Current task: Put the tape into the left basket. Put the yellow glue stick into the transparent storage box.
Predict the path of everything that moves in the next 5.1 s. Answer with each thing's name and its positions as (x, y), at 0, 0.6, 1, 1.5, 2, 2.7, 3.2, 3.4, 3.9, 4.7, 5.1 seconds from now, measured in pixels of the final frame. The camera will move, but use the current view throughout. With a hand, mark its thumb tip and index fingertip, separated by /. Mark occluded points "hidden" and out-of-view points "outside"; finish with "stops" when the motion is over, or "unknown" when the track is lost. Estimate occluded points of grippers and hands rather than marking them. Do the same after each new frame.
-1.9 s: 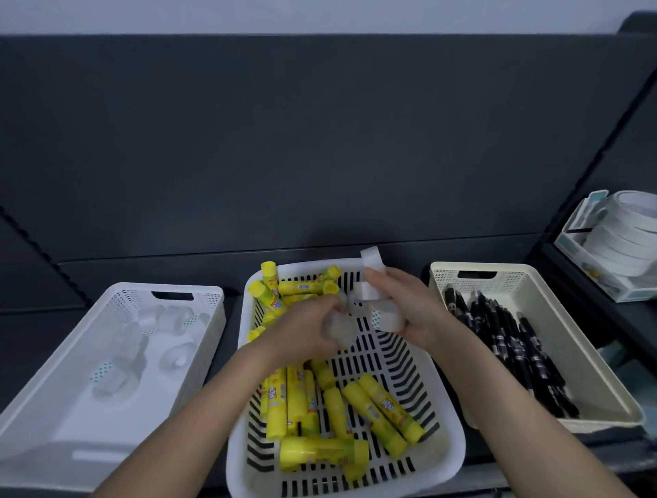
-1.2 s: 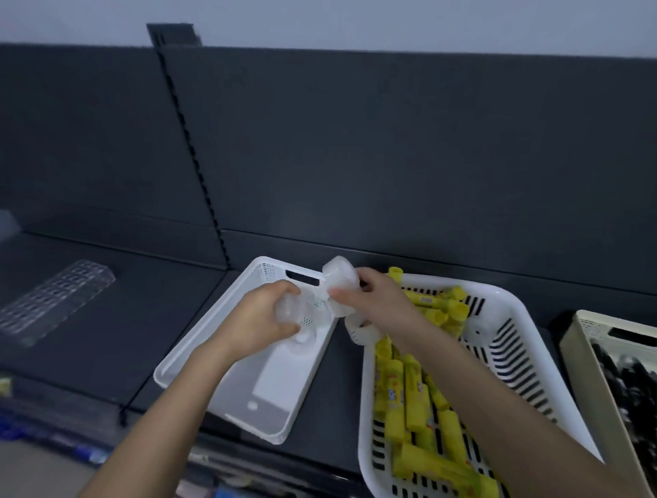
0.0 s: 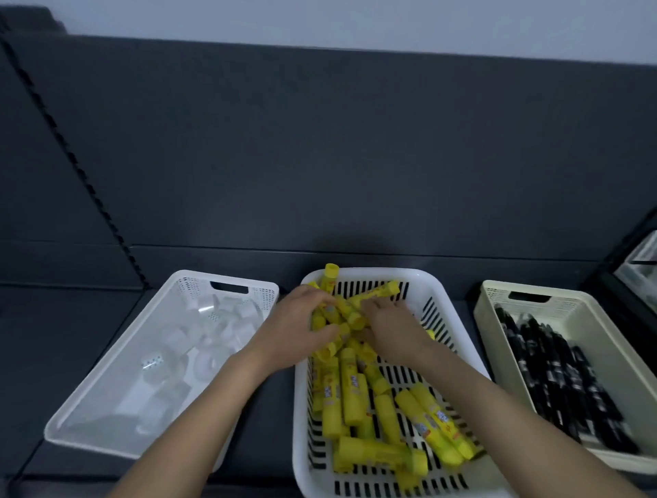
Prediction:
white slotted basket: (395, 388) (395, 388) (395, 388) (395, 388) (395, 388) (395, 388) (395, 388) (395, 388) (395, 388) (398, 386) (409, 375)
clear tape roll: hidden (373, 336) (372, 332) (373, 311) (227, 293) hidden hidden hidden hidden hidden hidden
clear tape roll: hidden (396, 315) (387, 316) (397, 292) (285, 282) hidden hidden hidden hidden hidden hidden
left hand: (341, 326)/(339, 301) (375, 321)/(379, 298) (373, 344)/(363, 329) (378, 321)/(376, 304) (238, 301)/(230, 277) (251, 316)/(249, 285) (326, 339)/(324, 304) (329, 350)/(328, 315) (318, 348)/(313, 315) (311, 347)/(314, 343) (291, 328)/(288, 315)
right hand: (359, 327)/(362, 306) (399, 322)/(408, 328) (390, 326)/(386, 303) (394, 299)/(397, 282) (270, 289)/(280, 265) (298, 323)/(295, 304) (392, 343)/(391, 341) (375, 417)/(356, 368) (414, 329)/(406, 317) (462, 343)/(457, 340) (504, 319)/(494, 331)

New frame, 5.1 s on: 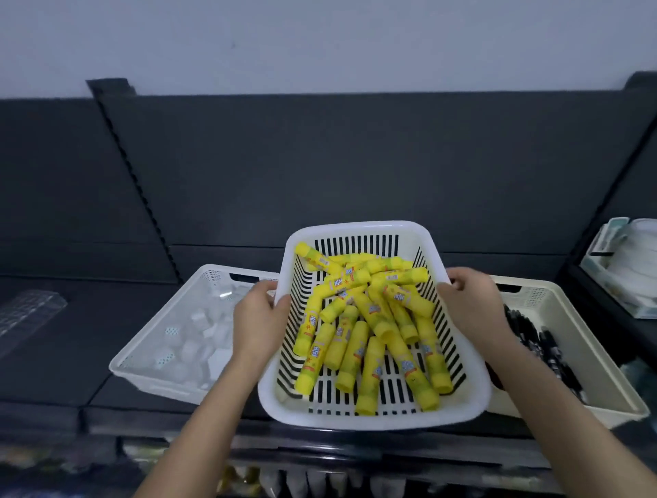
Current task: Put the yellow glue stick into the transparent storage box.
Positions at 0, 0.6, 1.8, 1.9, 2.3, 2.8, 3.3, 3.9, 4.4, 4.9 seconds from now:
white slotted basket: (370, 325) (126, 398) outside outside outside outside outside outside outside outside
left hand: (282, 292)/(282, 284) outside outside outside outside outside outside outside outside outside
right hand: (446, 285)/(439, 294) (223, 308)/(214, 316) outside outside outside outside outside outside outside outside

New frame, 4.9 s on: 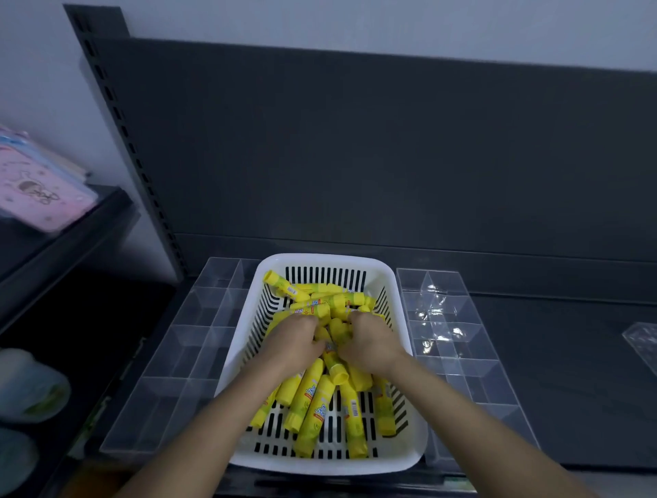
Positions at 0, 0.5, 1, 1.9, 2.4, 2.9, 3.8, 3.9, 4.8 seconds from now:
yellow glue stick: (332, 359) (346, 339) (399, 265) (407, 275) stops
yellow glue stick: (356, 366) (418, 296) (454, 276) (418, 276) (422, 276) stops
yellow glue stick: hidden hidden hidden hidden hidden hidden (453, 265) (466, 262) (443, 266)
yellow glue stick: hidden hidden hidden hidden hidden hidden (365, 281) (378, 282) (418, 288)
yellow glue stick: hidden hidden hidden hidden hidden hidden (351, 292) (363, 296) (403, 310)
left hand: (324, 338)/(311, 341) (346, 341)/(336, 327) (397, 267)/(392, 255) (406, 273)/(406, 258) (371, 274)/(372, 265) (309, 329)/(305, 309) (366, 277)/(363, 283) (380, 277)/(382, 283) (418, 281)/(420, 280)
right hand: (343, 342)/(351, 341) (416, 284)/(406, 280) (457, 275)/(459, 277) (425, 273)/(423, 268) (431, 266)/(421, 258) (370, 315)/(359, 316) (441, 268)/(445, 266) (461, 266)/(465, 262) (457, 266)/(456, 257)

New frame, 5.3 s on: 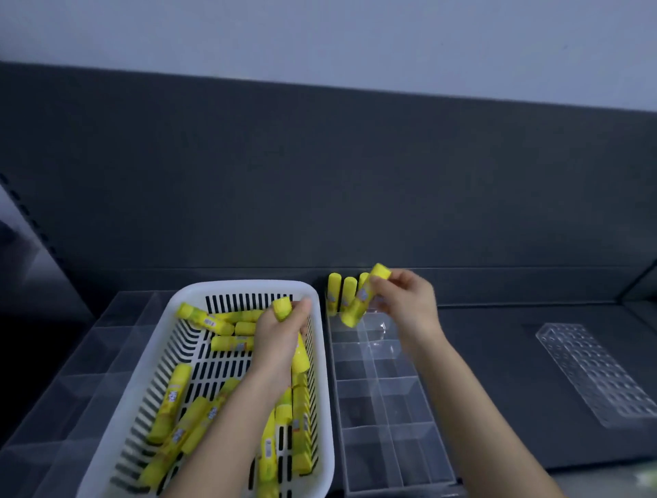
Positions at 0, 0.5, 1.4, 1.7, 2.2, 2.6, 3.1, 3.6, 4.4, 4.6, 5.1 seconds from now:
yellow glue stick: (365, 295) (381, 287) stops
yellow glue stick: (292, 335) (285, 328) (318, 304) (344, 308) (339, 314) stops
yellow glue stick: hidden hidden hidden hidden hidden hidden hidden hidden (265, 371) (265, 371) (258, 386)
yellow glue stick: hidden hidden hidden hidden hidden hidden hidden hidden hidden (244, 300) (202, 317)
yellow glue stick: hidden hidden hidden hidden hidden hidden hidden hidden hidden (246, 318) (207, 357)
left hand: (309, 300)/(306, 318) (298, 297)/(303, 303) (308, 303)/(302, 301) (325, 326)/(317, 312) (330, 344)/(312, 312) (330, 346)/(313, 311) (330, 345)/(322, 319) (331, 345)/(325, 327) (246, 343)/(256, 331) (248, 326)/(244, 321) (222, 317)/(223, 319)
right hand: (372, 283)/(370, 282) (387, 279)/(387, 276) (355, 302)/(350, 308) (355, 303)/(358, 294) (345, 308)/(338, 292) (337, 315)/(334, 297) (355, 289)/(349, 283) (350, 275)/(342, 261) (316, 362)/(296, 351) (318, 369)/(303, 357) (243, 369)/(257, 358)

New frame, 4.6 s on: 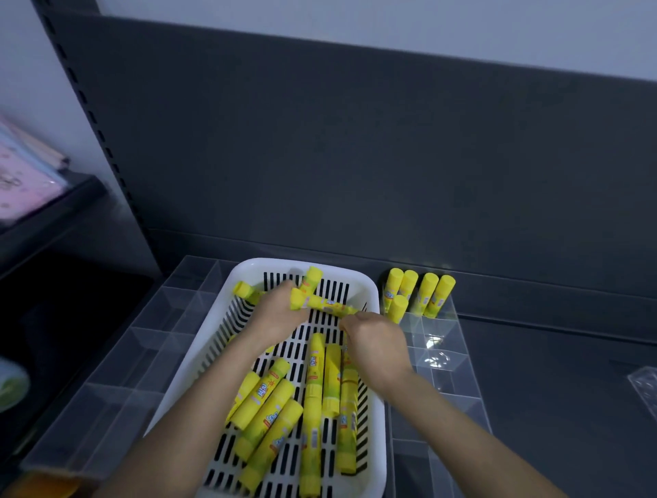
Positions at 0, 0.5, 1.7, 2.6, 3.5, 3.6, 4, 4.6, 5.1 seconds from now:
yellow glue stick: (315, 358) (307, 372) (411, 319) stops
yellow glue stick: (308, 284) (268, 297) (368, 307) (443, 318) (433, 319) stops
yellow glue stick: (302, 301) (262, 334) (334, 326) (380, 331) (439, 324) (453, 324) (460, 323) (453, 321) (453, 321)
left hand: (303, 310)/(299, 304) (281, 297)/(281, 299) (358, 304)/(356, 297) (380, 289)/(386, 292) (415, 315)/(412, 305) (414, 321)/(412, 311) (384, 330)/(373, 298) (382, 328)/(372, 299) (315, 360)/(307, 325)
right hand: (369, 367)/(357, 353) (294, 352)/(308, 344) (425, 312)/(418, 304) (447, 319)/(449, 311) (461, 324)/(457, 322) (469, 320)/(472, 312) (468, 320)/(462, 303) (471, 317)/(464, 297) (339, 324)/(333, 311)

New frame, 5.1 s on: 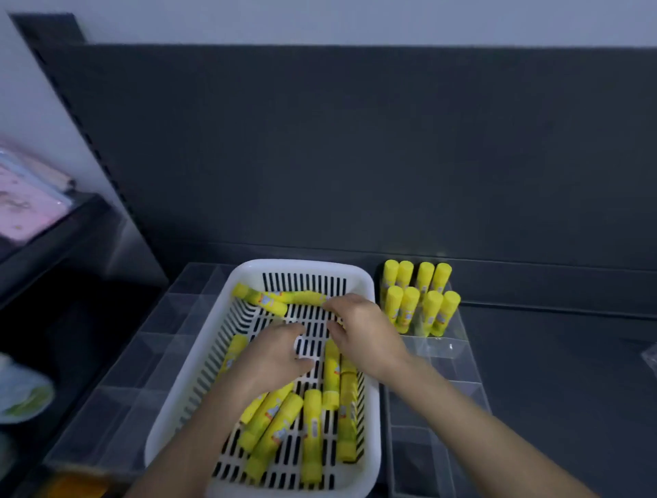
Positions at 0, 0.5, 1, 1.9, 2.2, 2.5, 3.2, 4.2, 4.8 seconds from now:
yellow glue stick: hidden hidden (289, 342) (399, 342) (397, 342) (398, 350) stops
yellow glue stick: hidden hidden (261, 389) (348, 355) (351, 349) (354, 334) (428, 329) (423, 356) (423, 356)
yellow glue stick: hidden hidden (280, 318) (330, 305) (331, 300) (326, 284) (350, 318) (398, 303) (444, 338)
left hand: (313, 355)/(305, 322) (275, 414)/(264, 379) (309, 341)/(305, 323) (355, 321)/(350, 312) (362, 313)/(356, 306) (358, 288)/(351, 283) (345, 303)/(357, 312) (399, 310)/(407, 285) (447, 332)/(454, 314)
right hand: (332, 317)/(326, 306) (315, 341)/(320, 348) (304, 320)/(301, 321) (403, 327)/(402, 317) (402, 333)/(400, 321) (402, 317)/(403, 306) (421, 336)/(430, 326) (457, 302)/(450, 285) (478, 355)/(473, 354)

